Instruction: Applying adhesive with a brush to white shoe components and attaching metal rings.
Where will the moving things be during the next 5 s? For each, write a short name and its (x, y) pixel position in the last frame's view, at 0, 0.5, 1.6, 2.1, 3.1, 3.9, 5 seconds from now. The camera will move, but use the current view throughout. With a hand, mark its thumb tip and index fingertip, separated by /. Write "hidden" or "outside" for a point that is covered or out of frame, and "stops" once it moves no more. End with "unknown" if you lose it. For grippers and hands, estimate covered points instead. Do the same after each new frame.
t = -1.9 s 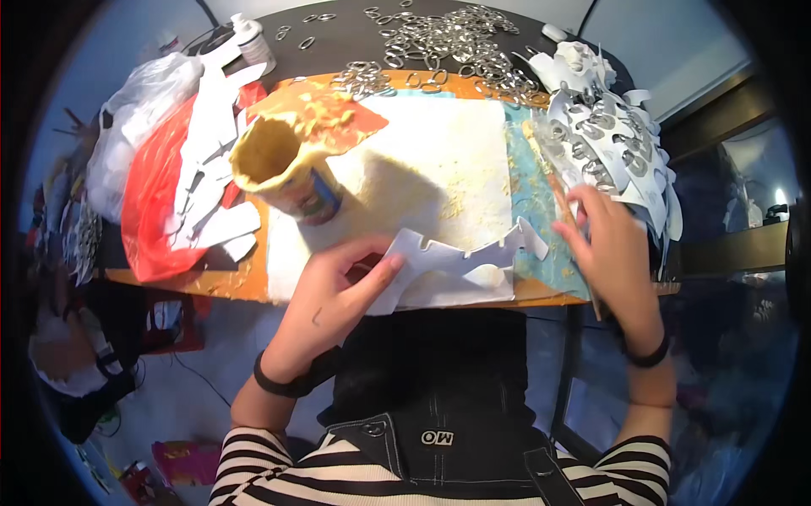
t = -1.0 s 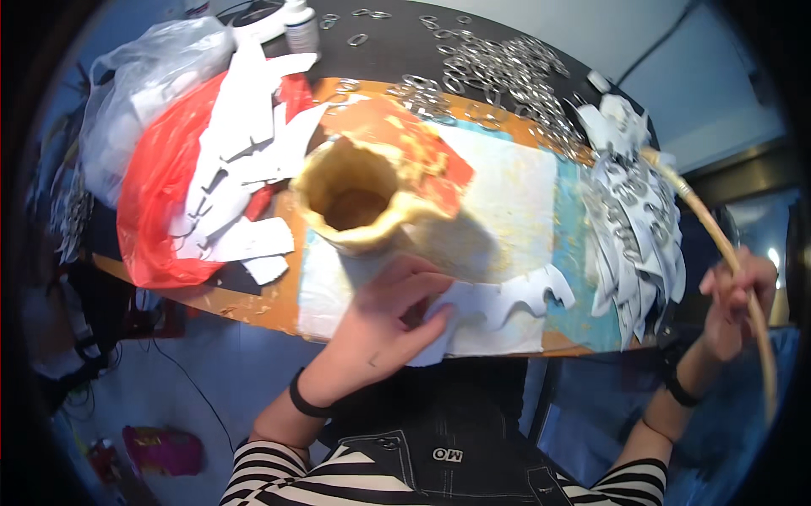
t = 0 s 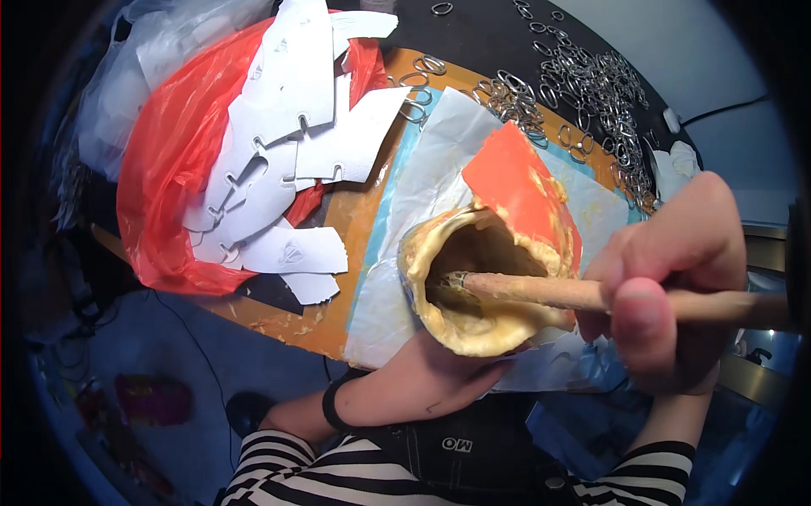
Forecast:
wooden-handled glue brush: (596, 296) (672, 265) (540, 416) (544, 427) (557, 427) (551, 424) (562, 416)
left hand: (504, 366)/(529, 332) (510, 357)/(519, 335) (475, 344)/(474, 327) (474, 342)/(472, 327) (471, 344)/(471, 328) (468, 343)/(471, 328) (469, 344)/(471, 296)

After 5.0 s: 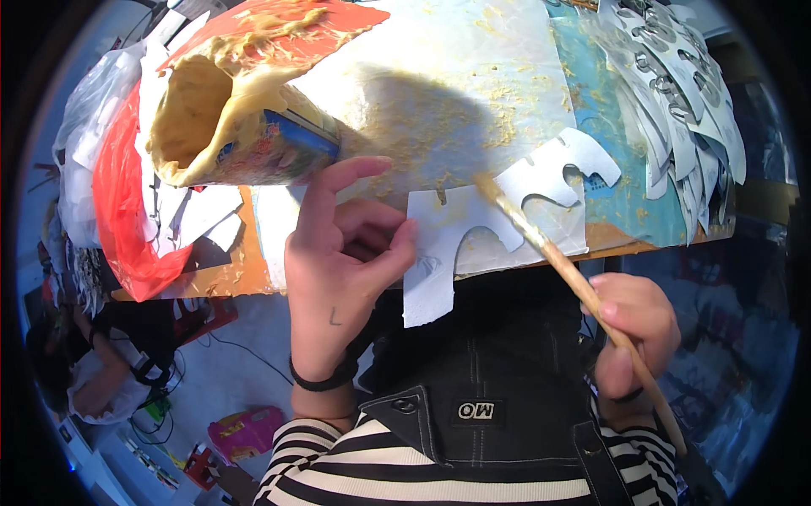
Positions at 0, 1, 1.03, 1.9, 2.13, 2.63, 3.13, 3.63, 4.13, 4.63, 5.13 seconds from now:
wooden-handled glue brush: (583, 291) (602, 289) (601, 293) (608, 303) (614, 319) (593, 306) (572, 325) (671, 186) (648, 273) (636, 256) (587, 283)
left hand: (408, 229)/(376, 172) (408, 228)/(376, 170) (409, 228)/(376, 170) (409, 226)/(379, 167) (412, 225)/(383, 166) (408, 226)/(377, 159) (409, 227)/(372, 154) (416, 226)/(375, 150) (404, 230)/(362, 152) (407, 233)/(367, 152) (406, 229)/(370, 146)
right hand: (617, 359)/(607, 305) (627, 346)/(616, 298) (630, 354)/(619, 305) (640, 366)/(626, 315) (640, 375)/(629, 320) (627, 367)/(616, 310) (608, 378)/(594, 323) (694, 292)/(688, 201) (683, 325)/(670, 269) (681, 300)/(655, 262) (641, 352)/(621, 287)

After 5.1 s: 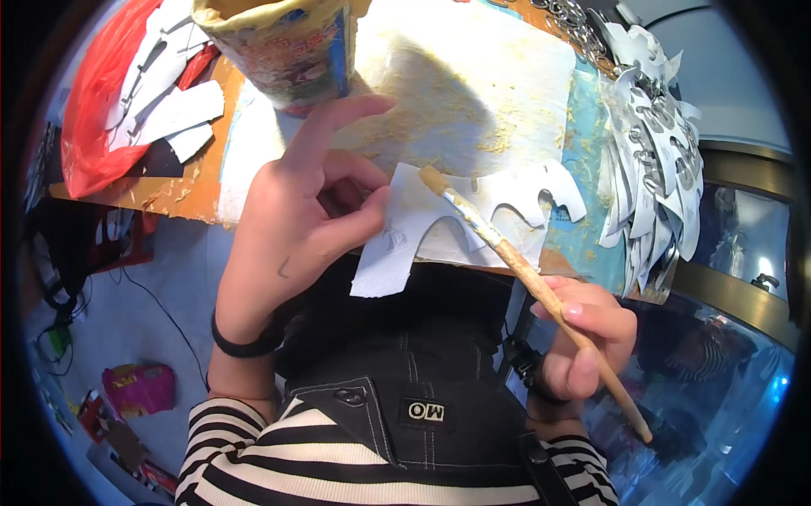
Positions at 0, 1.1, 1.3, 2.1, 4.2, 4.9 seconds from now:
wooden-handled glue brush: (542, 293) (527, 312) (547, 279) (608, 287) (591, 293) (573, 305)
right hand: (587, 362)/(571, 305) (573, 365)/(552, 312) (564, 325)/(566, 262) (623, 331)/(629, 291) (604, 308)/(598, 279) (599, 330)/(587, 296)

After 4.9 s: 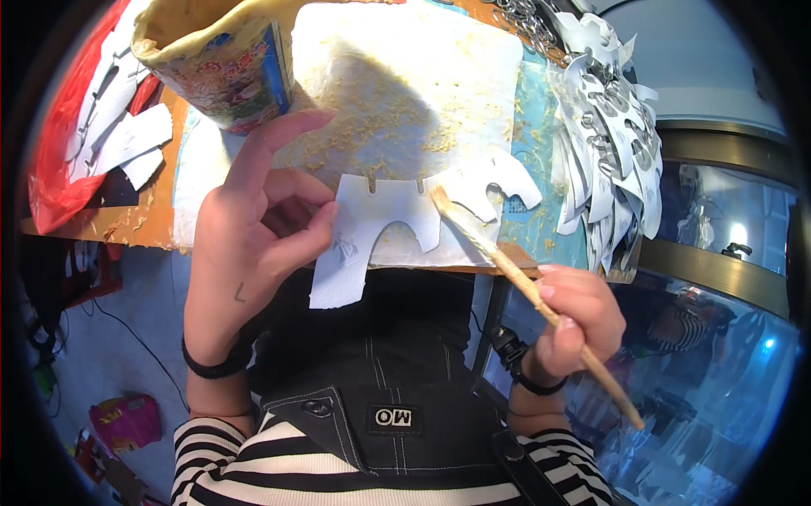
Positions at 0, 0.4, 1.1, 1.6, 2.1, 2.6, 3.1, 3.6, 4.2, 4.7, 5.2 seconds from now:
wooden-handled glue brush: (535, 296) (540, 299) (735, 169) hidden hidden outside (671, 219) (621, 230) (621, 228) (620, 235) (636, 188)

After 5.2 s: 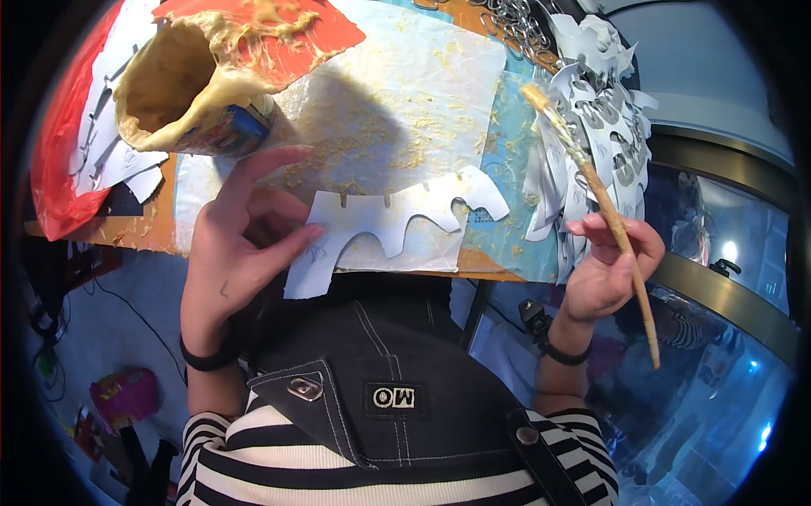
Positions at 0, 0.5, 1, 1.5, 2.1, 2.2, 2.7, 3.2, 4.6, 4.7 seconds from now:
white notched shoe piece: (389, 216) (389, 216) (389, 216) (389, 216) (399, 217) (423, 227) (436, 114) (380, 138) (365, 145) (365, 145)
wooden-handled glue brush: (606, 209) (571, 262) (581, 275) (570, 260) (582, 228) (580, 227) (604, 232) (543, 248) (493, 244) (480, 234)
left hand: (312, 235)/(292, 150) (309, 233)/(294, 152) (308, 232)/(293, 152) (312, 231)/(298, 155) (319, 251)/(314, 224) (330, 269)/(331, 245) (346, 173)/(367, 157) (302, 212)/(312, 195) (299, 233)/(316, 203) (300, 233)/(317, 202)
right hand: (625, 253)/(621, 218) (583, 270)/(576, 248) (592, 280)/(584, 256) (584, 267)/(573, 245) (605, 259)/(606, 221) (599, 259)/(603, 221) (616, 284)/(608, 242) (550, 264)/(548, 236) (535, 260)/(517, 230) (508, 250)/(498, 220)

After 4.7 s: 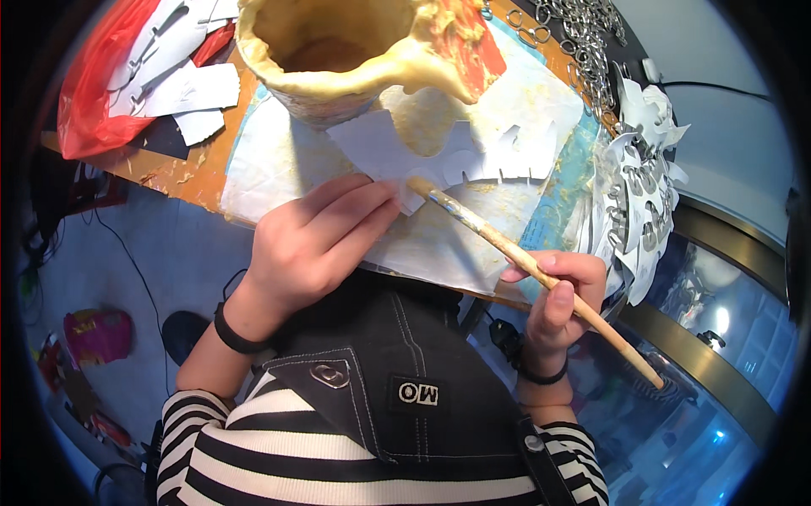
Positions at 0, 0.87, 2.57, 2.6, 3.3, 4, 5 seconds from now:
wooden-handled glue brush: (536, 271) (517, 275) (526, 289) (526, 286) (520, 293) (749, 185) (530, 5)
left hand: (358, 226)/(387, 200) (359, 223)/(380, 196) (371, 218)/(388, 198) (369, 218)/(387, 198) (369, 221)/(385, 201) (366, 230)/(387, 207) (366, 238)/(392, 220)
right hand: (560, 291)/(551, 261) (529, 303)/(526, 268) (528, 324)/(529, 279) (532, 321)/(531, 280) (509, 356)/(521, 287) unknown

